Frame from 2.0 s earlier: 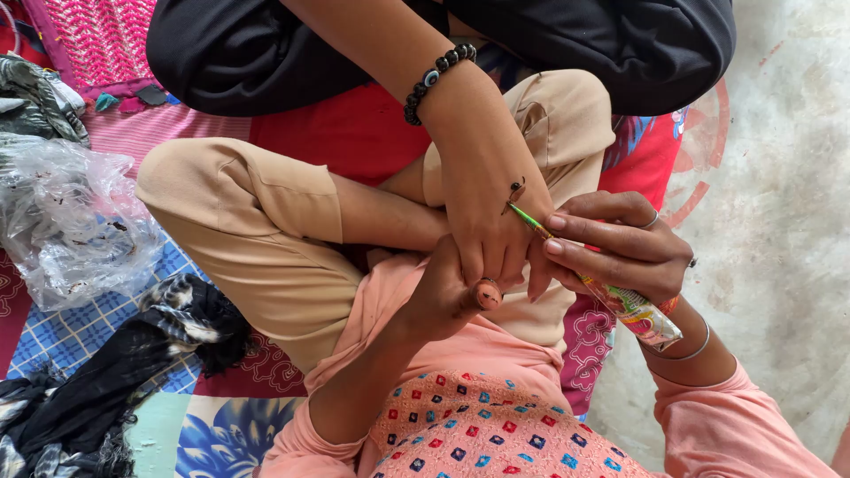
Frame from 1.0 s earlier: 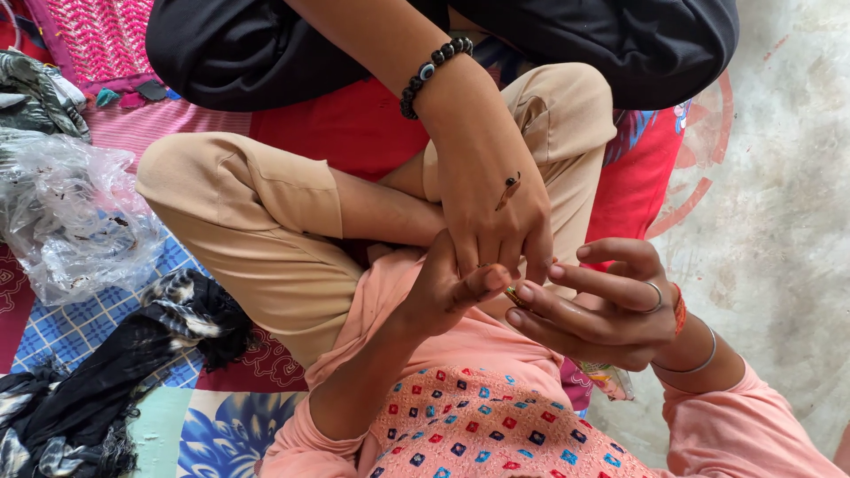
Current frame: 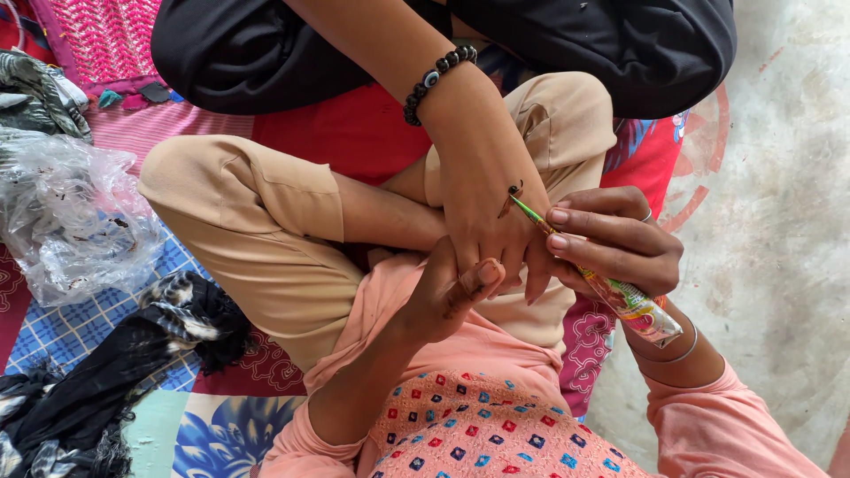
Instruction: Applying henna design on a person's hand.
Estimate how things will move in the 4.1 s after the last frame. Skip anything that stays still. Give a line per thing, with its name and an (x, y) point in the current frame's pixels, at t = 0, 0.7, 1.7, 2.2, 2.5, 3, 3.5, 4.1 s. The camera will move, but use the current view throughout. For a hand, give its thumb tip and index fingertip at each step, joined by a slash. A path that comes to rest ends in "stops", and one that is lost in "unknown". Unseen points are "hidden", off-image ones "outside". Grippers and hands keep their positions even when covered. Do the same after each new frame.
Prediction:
colorful henna cone: (604, 280) (600, 283) (619, 316) (546, 304) (567, 306) (551, 308) (572, 311) (546, 306)
left hand: (490, 269)/(501, 281) (495, 270)/(492, 288) (477, 275)/(497, 276) (447, 278)/(470, 282) (458, 266)/(459, 288) (459, 272)/(460, 275) (448, 273)/(467, 275) (451, 271)/(457, 285)
right hand: (538, 256)/(555, 237) (533, 266)/(545, 244) (568, 334)/(581, 293) (504, 323)/(495, 275) (527, 324)/(532, 276) (516, 352)/(512, 330) (533, 347)/(542, 315) (503, 344)/(499, 309)

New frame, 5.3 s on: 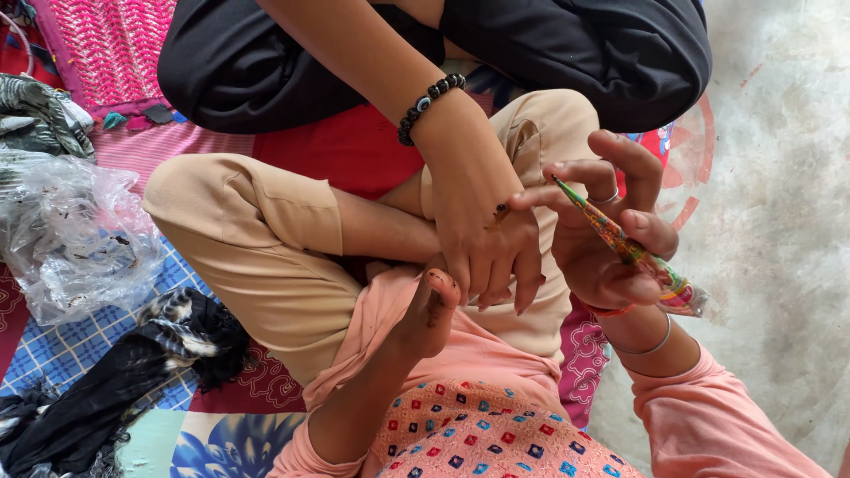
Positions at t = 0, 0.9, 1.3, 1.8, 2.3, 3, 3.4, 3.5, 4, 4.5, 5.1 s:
colorful henna cone: (627, 248) (614, 318) hidden (112, 291) (85, 299) stops
clear crumpled plastic bag: (76, 238) (76, 238) (76, 238) (76, 238) (139, 232) (100, 235) (112, 242) (120, 243) (123, 245) (98, 226) (104, 222)
left hand: (438, 277)/(463, 280) (345, 278)/(432, 200) (94, 440)/(75, 338) (103, 407)/(84, 347) (140, 353)/(121, 308) (151, 182)/(23, 223) (165, 197)/(121, 177) (177, 193)/(132, 179) (177, 200)/(107, 174) (76, 203)/outside (143, 184)/(38, 209)
right hand: (659, 293)/(635, 223) (685, 348)/(638, 280) (233, 313)/(186, 295) (220, 244)/(192, 240) (204, 170)/(181, 139) (173, 164)/(164, 165) (181, 194)/(181, 196) (185, 195)/(184, 199) (179, 186)/(180, 191) (148, 183)/(145, 173) (158, 175)/(164, 180)

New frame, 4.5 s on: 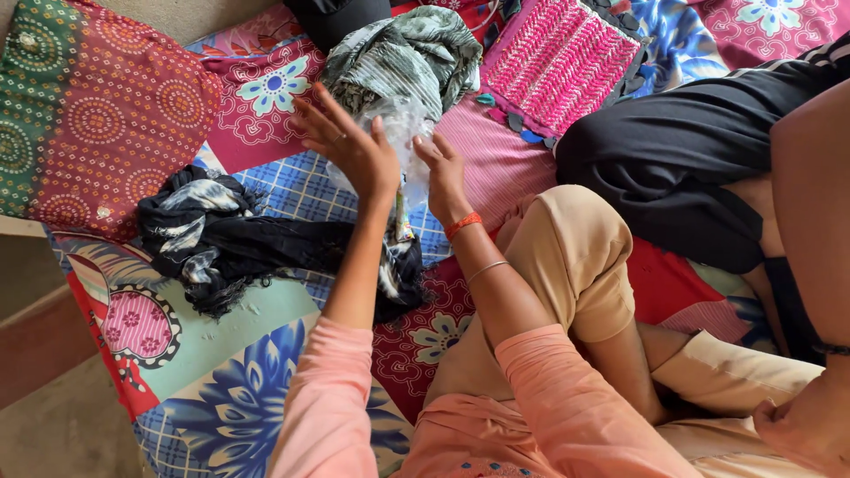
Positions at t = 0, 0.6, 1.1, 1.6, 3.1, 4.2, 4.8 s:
left hand: (378, 115)/(312, 87) (424, 142)/(370, 105) (309, 146)/(348, 102) (355, 178)/(349, 157) (334, 247)/(303, 233) (264, 237)/(280, 230) (333, 245)/(281, 239)
right hand: (418, 139)/(419, 130) (422, 137)/(421, 143) (498, 113)/(480, 96) (465, 117)/(450, 111) (365, 209)/(325, 212) (394, 190)/(321, 190) (331, 245)/(321, 247)

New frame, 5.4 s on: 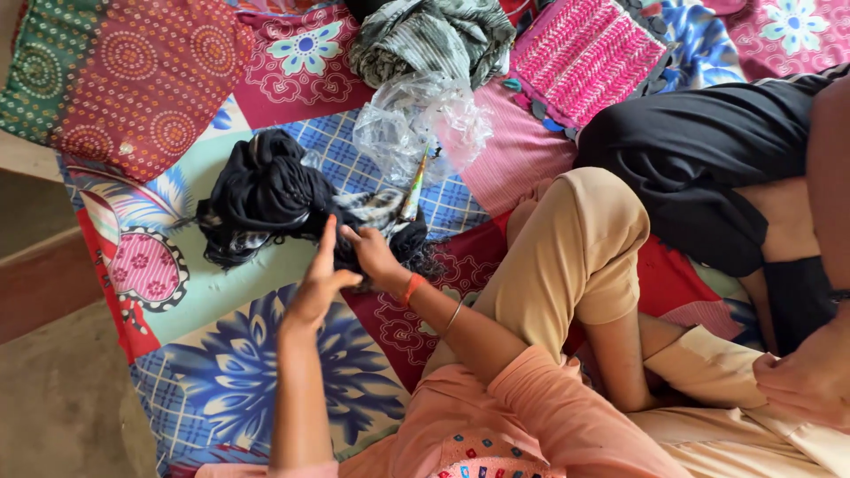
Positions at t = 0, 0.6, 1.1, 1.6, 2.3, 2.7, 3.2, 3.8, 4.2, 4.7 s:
colorful henna cone: (416, 187) (418, 190) (823, 424) outside outside outside outside outside outside outside
black and white scarf: (300, 207) (321, 213) stops
left hand: (353, 276)/(338, 217) (417, 207)/(404, 204) (605, 416)/(584, 381) (730, 414)/(755, 373) outside outside outside outside outside outside
right hand: (342, 226)/(343, 246) (399, 360)/(397, 326) (600, 348)/(630, 325) outside outside outside outside outside outside outside

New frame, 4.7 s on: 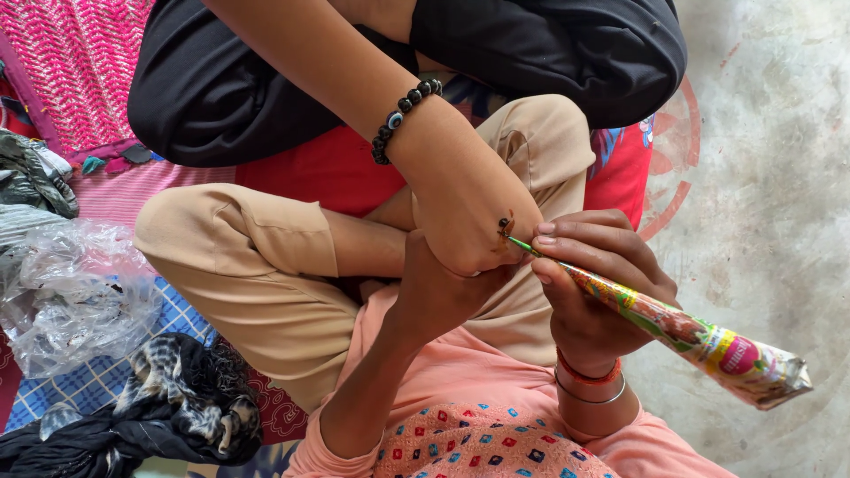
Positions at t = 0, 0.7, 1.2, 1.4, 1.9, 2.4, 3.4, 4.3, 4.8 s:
colorful henna cone: (664, 323) (663, 325) (670, 322) (674, 316) (679, 311) (679, 306) (667, 305) stops
right hand: (528, 253)/(551, 237) (528, 248)/(547, 239) (534, 246)/(553, 237) (538, 246)/(557, 237) (544, 243)/(563, 235) (547, 237)/(561, 232) (534, 230)/(551, 226) (529, 240)/(549, 236) (524, 235)/(544, 233)

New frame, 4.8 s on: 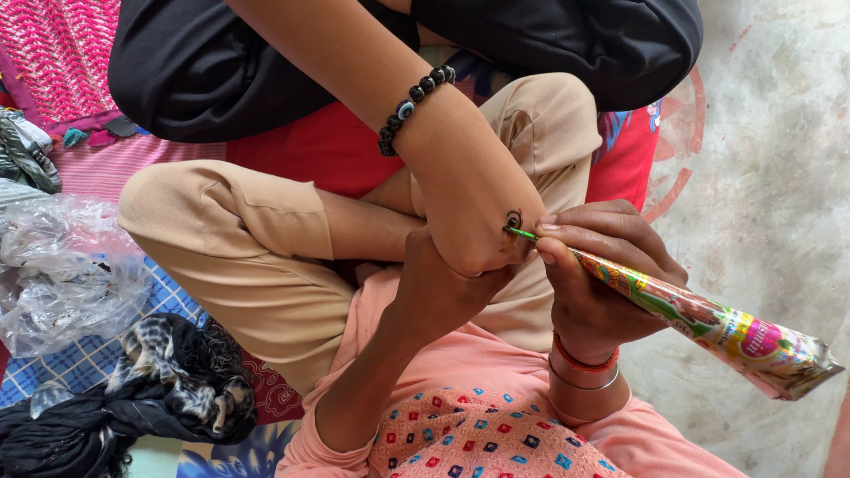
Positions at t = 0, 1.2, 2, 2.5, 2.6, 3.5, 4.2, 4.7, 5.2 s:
colorful henna cone: (680, 309) (690, 293) (695, 297) (688, 305) (688, 307) (677, 313) (680, 315) (701, 287) (725, 329)
left hand: (526, 258)/(514, 236) (524, 258)/(520, 240) (526, 258)/(518, 239) (524, 258)/(519, 237) (523, 257)/(517, 236) (525, 255)/(518, 234) (523, 256)/(518, 241) (523, 260)/(518, 244) (529, 267)/(518, 256)
right hand: (535, 228)/(556, 227) (554, 214)/(568, 218) (566, 220)/(580, 215) (561, 224)/(575, 219) (557, 224)/(573, 221) (540, 228)/(563, 226) (543, 231)/(563, 226) (570, 221)/(579, 216) (729, 351)/(622, 262)

